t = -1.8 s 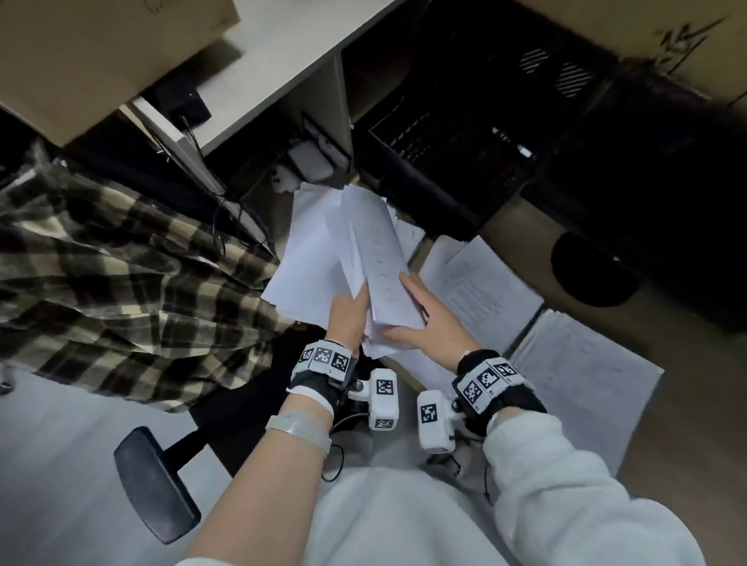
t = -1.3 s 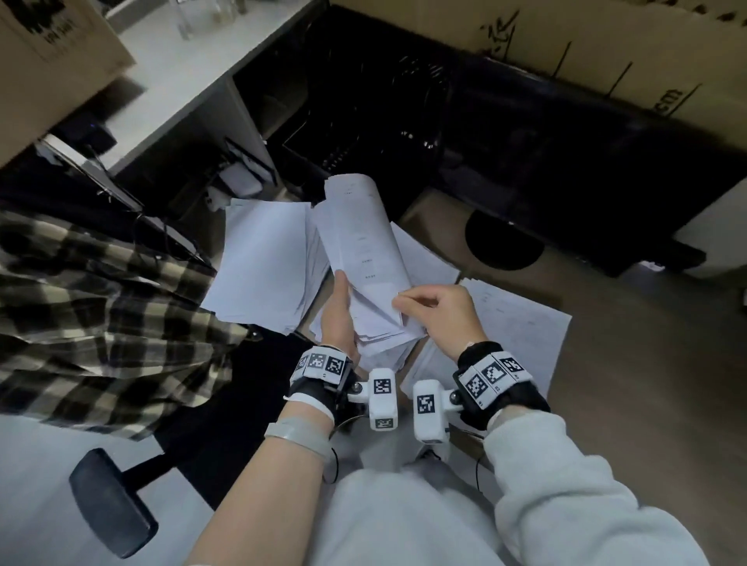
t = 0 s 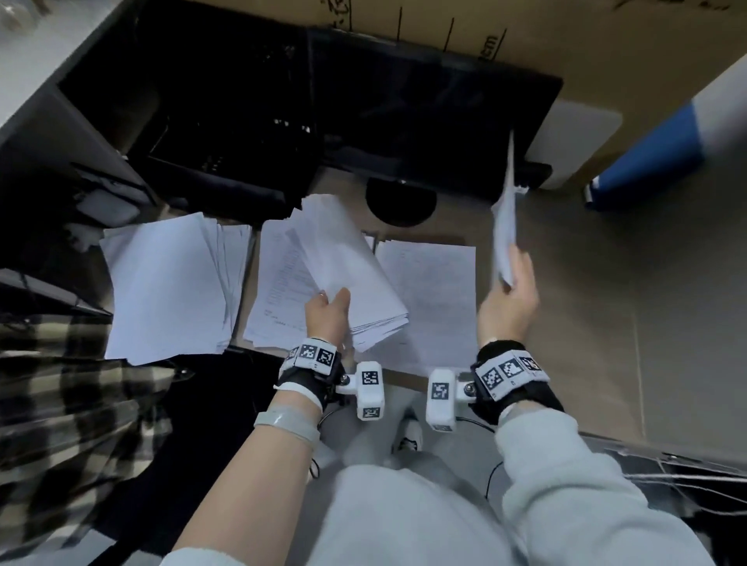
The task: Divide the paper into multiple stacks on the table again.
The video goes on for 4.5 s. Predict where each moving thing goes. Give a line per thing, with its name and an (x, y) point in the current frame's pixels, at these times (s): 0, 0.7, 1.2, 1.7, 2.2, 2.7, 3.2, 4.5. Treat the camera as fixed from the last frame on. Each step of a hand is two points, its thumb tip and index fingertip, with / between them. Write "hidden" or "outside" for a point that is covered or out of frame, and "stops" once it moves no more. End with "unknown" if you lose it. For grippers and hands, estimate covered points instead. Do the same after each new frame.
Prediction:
curled bundle of white papers: (345, 268) (359, 289) (392, 286) (349, 270) (266, 239) (199, 226) (159, 246) (94, 258)
faintly printed white sheet: (505, 216) (438, 279) stops
blank white sheet: hidden hidden hidden (376, 240) (334, 229) (239, 249) (214, 236) (160, 280)
left hand: (345, 293)/(347, 298) (354, 308)/(362, 322) (388, 281)/(401, 295) (382, 294)/(375, 295) (295, 292)/(289, 283) (235, 268)/(244, 276) (182, 283)/(187, 286) (107, 277)/(113, 284)
right hand: (502, 285)/(506, 253) (410, 334)/(406, 294) (419, 312)/(415, 278) (420, 269)/(404, 286) (366, 258)/(366, 275) (249, 236)/(258, 257) (226, 238)/(229, 253) (141, 293)/(142, 259)

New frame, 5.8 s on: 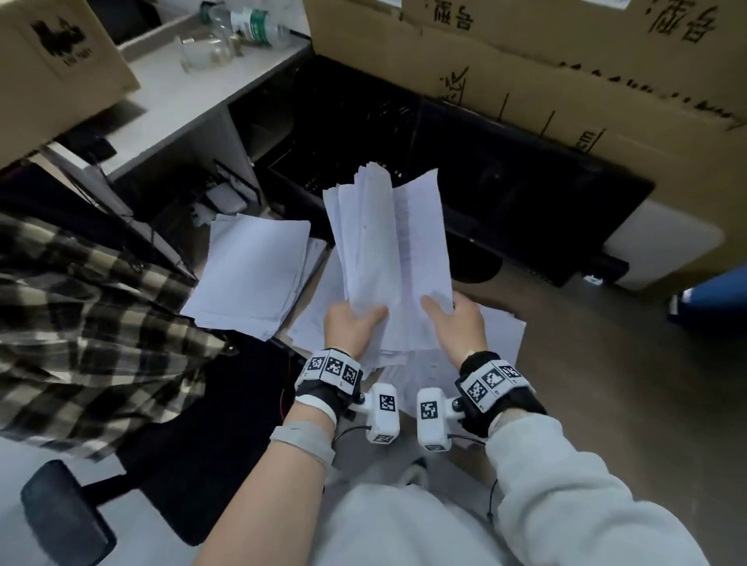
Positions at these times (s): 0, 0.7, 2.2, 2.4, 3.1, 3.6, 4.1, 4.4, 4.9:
curled bundle of white papers: (368, 257) (286, 262) (362, 250) (367, 258) (334, 244) (246, 262) (280, 266) (307, 272) (357, 263)
white sheet with printed text: (423, 257) (379, 267) (320, 296) (320, 296) (320, 296) (320, 296) hidden hidden hidden
white sheet with dense text: hidden hidden hidden hidden (386, 255) (301, 279) (354, 292) (396, 273) (396, 273)
left hand: (386, 309)/(375, 307) (302, 300)/(294, 301) (381, 284)/(375, 290) (387, 284)/(381, 288) (332, 282)/(333, 285) (250, 301)/(251, 303) (278, 303)/(276, 305) (307, 307)/(295, 311) (346, 284)/(339, 315)
right hand: (419, 299)/(427, 298) (428, 316)/(420, 329) (399, 289)/(396, 271) (387, 300)/(390, 277) (400, 286)/(394, 288) (329, 329)/(324, 330) (367, 348)/(364, 353) (357, 323)/(392, 312) (399, 287)/(391, 292)

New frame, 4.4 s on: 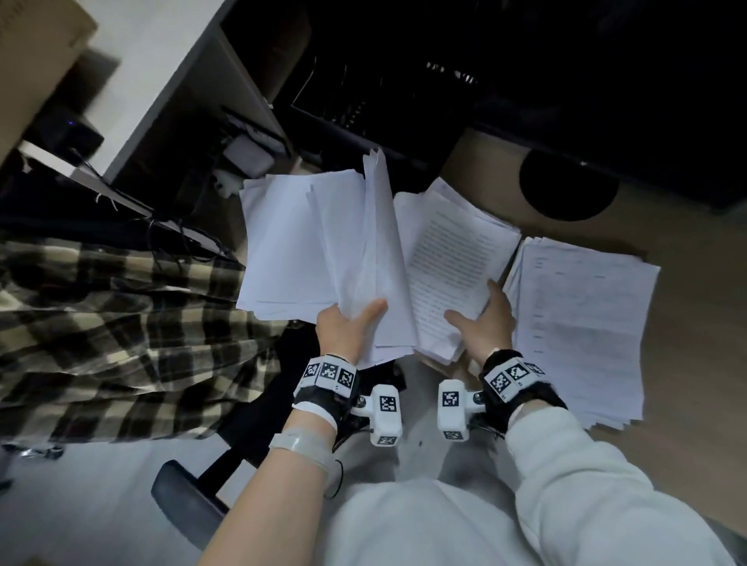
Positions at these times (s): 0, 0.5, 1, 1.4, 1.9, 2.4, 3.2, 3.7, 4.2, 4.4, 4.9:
curled bundle of white papers: (371, 257) (445, 246) (401, 251) (316, 245) (383, 229) (437, 228) (438, 219) (412, 222) (413, 269) (427, 269) (526, 279)
white sheet with printed text: hidden hidden (431, 222) (437, 273) (385, 270) stops
sheet with printed table: hidden hidden hidden hidden hidden hidden hidden (491, 209) (466, 251) (478, 267) (576, 323)
left hand: (381, 303)/(366, 306) (435, 280)/(429, 317) (430, 310)/(415, 305) (343, 294)/(335, 299) (376, 263)/(382, 284) (449, 262)/(464, 280) (443, 231)/(474, 254) (438, 267)/(424, 276) (422, 320)/(417, 331) (429, 322)/(423, 337) (538, 332)/(514, 336)
right hand: (443, 310)/(480, 285) (504, 270)/(489, 273) (459, 282)/(451, 289) (461, 310)/(469, 309) (405, 289)/(419, 265) (488, 301)/(495, 248) (487, 281)/(492, 226) (526, 259)/(520, 279) (520, 310)/(519, 321) (531, 325)/(540, 338) (623, 382)/(625, 390)

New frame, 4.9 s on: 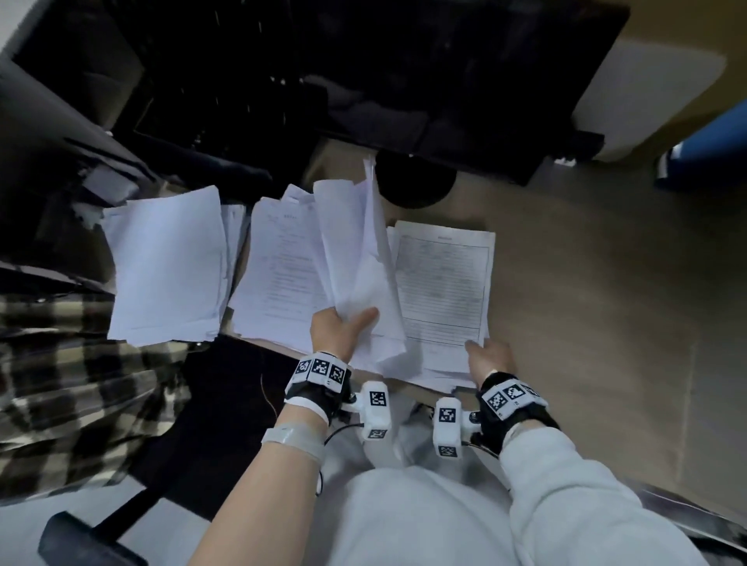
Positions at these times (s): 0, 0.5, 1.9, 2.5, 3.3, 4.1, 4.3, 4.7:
curled bundle of white papers: (360, 263) (378, 258) (188, 271) (60, 272) (125, 255) (145, 264) (159, 256) (214, 249)
blank white sheet: hidden hidden (319, 257) (231, 267) (175, 272) stops
white sheet with printed text: hidden hidden hidden hidden hidden (194, 258) (266, 263) (293, 250)
left hand: (374, 310)/(360, 317) (378, 263)/(386, 299) (197, 311)/(203, 314) (92, 316)/(93, 320) (126, 295)/(129, 302) (134, 292)/(142, 291) (156, 285)/(164, 287) (224, 292)/(215, 295)
right hand: (467, 343)/(477, 350) (407, 308)/(416, 262) (301, 296)/(303, 303) (225, 306)/(222, 309) (163, 264)/(161, 271) (235, 286)/(230, 289) (303, 301)/(321, 301) (297, 265)/(330, 260)

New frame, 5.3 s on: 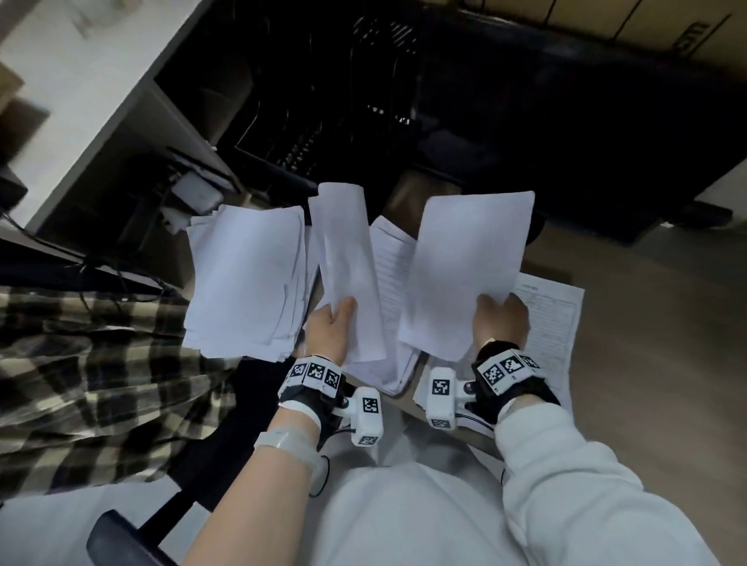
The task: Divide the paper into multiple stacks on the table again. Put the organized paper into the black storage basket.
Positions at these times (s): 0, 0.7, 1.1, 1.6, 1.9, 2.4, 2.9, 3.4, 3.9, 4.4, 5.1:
curled bundle of white papers: (348, 271) (274, 273) (371, 290) (389, 298) hidden hidden hidden hidden hidden hidden hidden
stack of printed forms: (543, 338) (543, 338) (543, 338) (543, 338) (543, 338) (543, 338) (501, 350) (494, 344) (586, 263) (530, 293) (542, 281)
stack of text pages: (391, 292) (391, 292) (391, 292) (391, 292) (391, 300) (377, 286) (365, 293) stops
plain white sheet: (465, 274) (376, 290) (427, 278) hidden hidden hidden hidden hidden hidden hidden hidden
left hand: (353, 297)/(351, 321) (275, 306)/(270, 328) (346, 301)/(358, 306) (328, 317)/(326, 295) (345, 304)/(321, 287) (349, 279)/(320, 262) (481, 327)/(457, 328) (480, 347)/(452, 332) (524, 269)/(528, 248) (509, 298)/(499, 289) (553, 307)/(538, 288)
right hand: (485, 299)/(489, 294) (333, 289)/(360, 289) (395, 284)/(394, 296) (417, 328)/(423, 326) (402, 330)/(441, 339) (419, 301)/(441, 307) (528, 361)/(569, 367) (527, 361)/(534, 360) (624, 308)/(630, 303) (588, 326)/(590, 327) (613, 287)/(603, 297)

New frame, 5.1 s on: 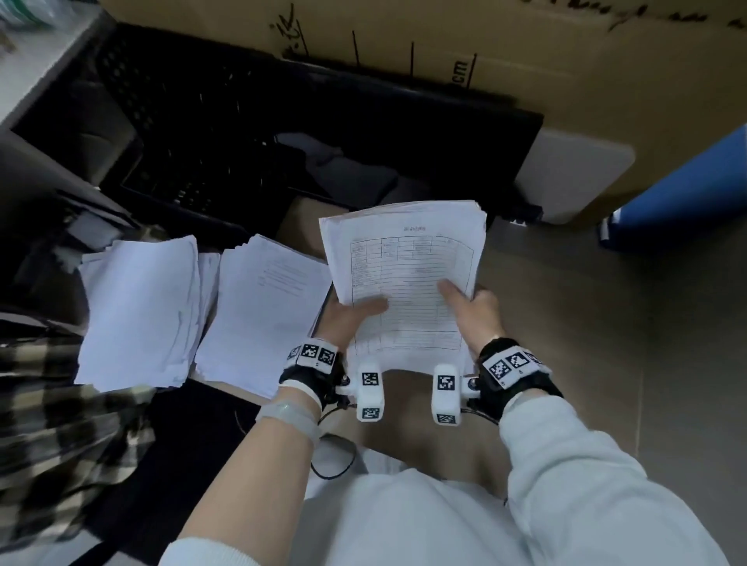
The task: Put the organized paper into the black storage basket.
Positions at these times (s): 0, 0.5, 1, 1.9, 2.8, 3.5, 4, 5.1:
stack of printed forms: (406, 284) (308, 242) (303, 235) (378, 316) (179, 105) (230, 133) (237, 154) (237, 154)
stack of text pages: (263, 313) (263, 313) (263, 313) (263, 313) (263, 313) (263, 313) (260, 300) (302, 260)
left hand: (390, 304)/(383, 288) (296, 285)/(296, 274) (274, 298)/(270, 286) (352, 331)/(345, 317) (167, 167)/(162, 170) (217, 180)/(210, 174) (241, 307)/(215, 298) (254, 259)/(243, 243)
right hand: (440, 282)/(441, 292) (341, 269)/(347, 265) (327, 263)/(330, 253) (410, 328)/(416, 327) (227, 176)/(236, 150) (228, 178)/(238, 168) (293, 295)/(314, 307) (349, 268)/(360, 268)

